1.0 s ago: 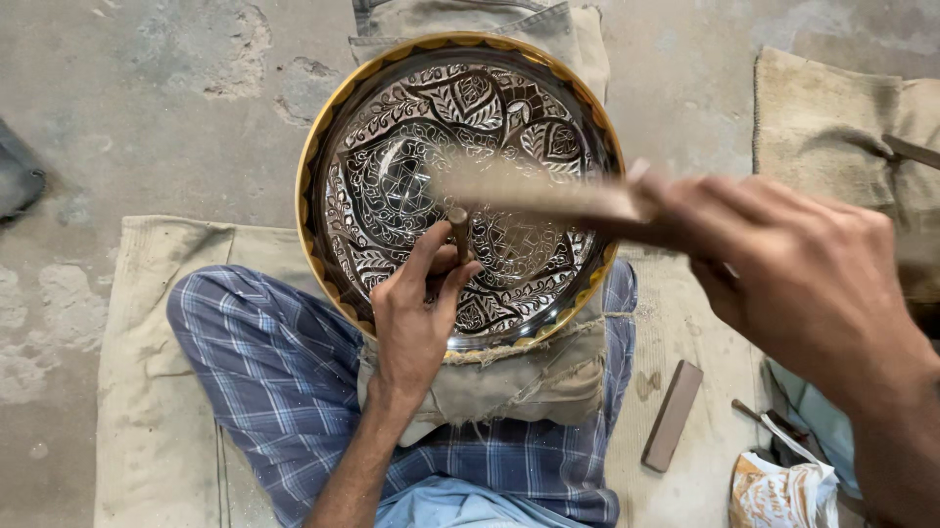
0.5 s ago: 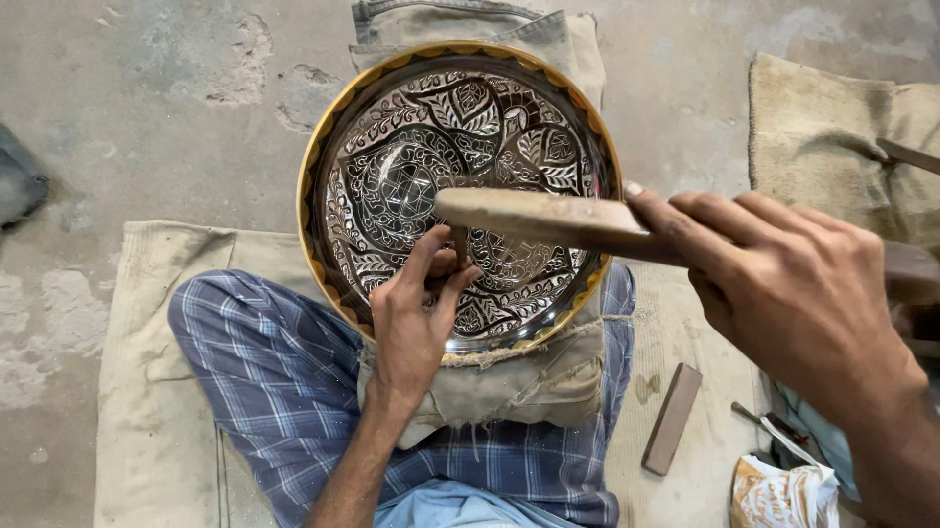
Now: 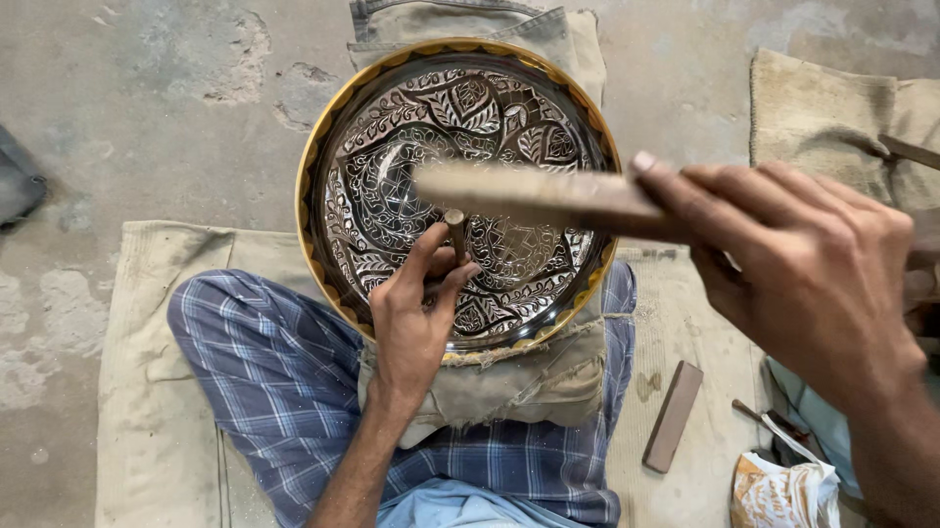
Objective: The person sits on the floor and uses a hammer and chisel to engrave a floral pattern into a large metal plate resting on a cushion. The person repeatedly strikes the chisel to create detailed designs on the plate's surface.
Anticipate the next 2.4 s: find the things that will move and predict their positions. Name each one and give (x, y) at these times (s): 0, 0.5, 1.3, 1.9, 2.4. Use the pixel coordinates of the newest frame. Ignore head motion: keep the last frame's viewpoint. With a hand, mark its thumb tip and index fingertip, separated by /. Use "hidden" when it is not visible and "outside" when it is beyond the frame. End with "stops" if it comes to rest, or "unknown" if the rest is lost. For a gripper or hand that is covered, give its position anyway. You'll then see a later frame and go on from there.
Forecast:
flat wooden mallet stick: (646, 207) (638, 201) (646, 212) (664, 224) (638, 185)
right hand: (692, 232)/(653, 173) (686, 236)/(659, 177) (693, 246)/(668, 173) (709, 247)/(666, 198) (694, 249)/(668, 176)

